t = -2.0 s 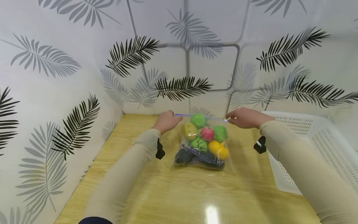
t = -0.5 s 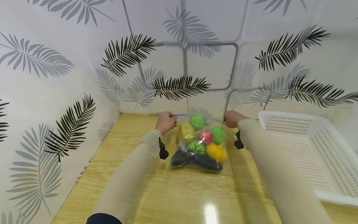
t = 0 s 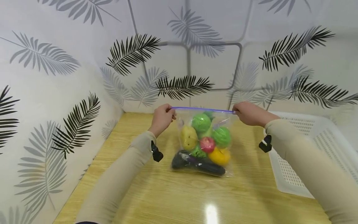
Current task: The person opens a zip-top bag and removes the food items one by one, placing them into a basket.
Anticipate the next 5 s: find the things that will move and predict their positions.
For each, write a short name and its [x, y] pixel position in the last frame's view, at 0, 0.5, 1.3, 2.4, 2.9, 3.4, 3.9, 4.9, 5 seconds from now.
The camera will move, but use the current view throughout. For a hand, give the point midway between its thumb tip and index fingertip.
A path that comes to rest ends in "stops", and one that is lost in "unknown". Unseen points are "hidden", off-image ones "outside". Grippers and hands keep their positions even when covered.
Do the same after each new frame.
clear zip-top bag with purple seal: [202, 141] [203, 137] [204, 139] [203, 141] [203, 139] [203, 138] [203, 138] [202, 135] [202, 134]
small green cabbage: [201, 123] [200, 126] [201, 133] [200, 138] [198, 134] [198, 133] [198, 138] stops
red pomegranate: [208, 144] [205, 148] [203, 150] [202, 151] [202, 150] [202, 150] [201, 153] stops
left hand: [176, 111] [172, 110] [205, 113] [216, 117] [187, 112] [171, 112] [179, 116] [187, 131] [187, 131]
right hand: [230, 113] [237, 114] [239, 119] [239, 121] [240, 120] [240, 118] [239, 120] [231, 113] [223, 109]

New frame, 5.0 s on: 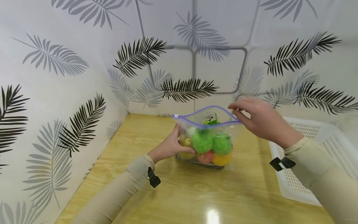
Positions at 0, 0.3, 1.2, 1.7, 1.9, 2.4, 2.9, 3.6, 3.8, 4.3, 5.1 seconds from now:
white radish with green leaves: [209, 123] [209, 123] [195, 129] [194, 130] [193, 130] [190, 128] [194, 119] [255, 99] [284, 103] [294, 142] [292, 166]
right hand: [227, 113] [204, 121] [195, 127] [190, 128] [192, 130] [191, 128] [198, 117] [259, 96] [284, 102] [290, 138] [275, 139]

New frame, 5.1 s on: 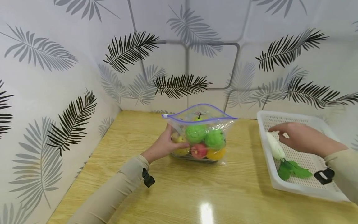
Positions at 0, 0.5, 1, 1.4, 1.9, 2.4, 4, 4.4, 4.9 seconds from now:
small green cabbage: [196, 133] [196, 133] [194, 131] [193, 132] [208, 110] [256, 106] [290, 147] stops
right hand: [266, 133] [206, 114] [194, 129] [194, 132] [206, 110] [249, 107] [285, 141] [256, 118] [206, 116]

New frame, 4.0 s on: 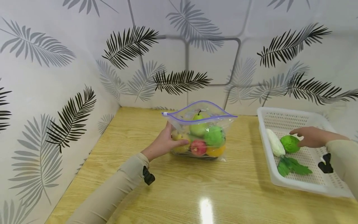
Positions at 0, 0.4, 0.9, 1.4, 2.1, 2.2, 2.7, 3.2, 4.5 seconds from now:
small green cabbage: [215, 136] [215, 136] [215, 136] [215, 136] [215, 138] [216, 138] [207, 129] [215, 108] [286, 165]
right hand: [285, 138] [256, 114] [206, 113] [204, 123] [211, 134] [214, 135] [208, 127] [214, 109] [277, 158]

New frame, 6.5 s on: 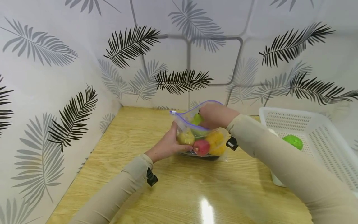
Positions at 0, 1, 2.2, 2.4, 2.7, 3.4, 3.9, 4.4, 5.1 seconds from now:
green pear: [199, 124] [197, 123] [285, 139] [284, 149] [284, 151] stops
right hand: [202, 122] [199, 119] [282, 132] [280, 141] [277, 144] [257, 119] [204, 119] [203, 131] [201, 137]

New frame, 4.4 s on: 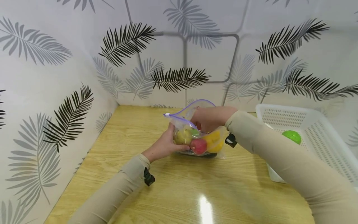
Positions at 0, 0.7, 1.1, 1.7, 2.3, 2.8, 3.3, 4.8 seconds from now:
red pomegranate: [199, 146] [199, 147] [200, 128] [238, 112] [306, 150] [309, 157] [317, 173] [317, 173]
right hand: [200, 128] [198, 135] [200, 129] [237, 113] [291, 145] unknown

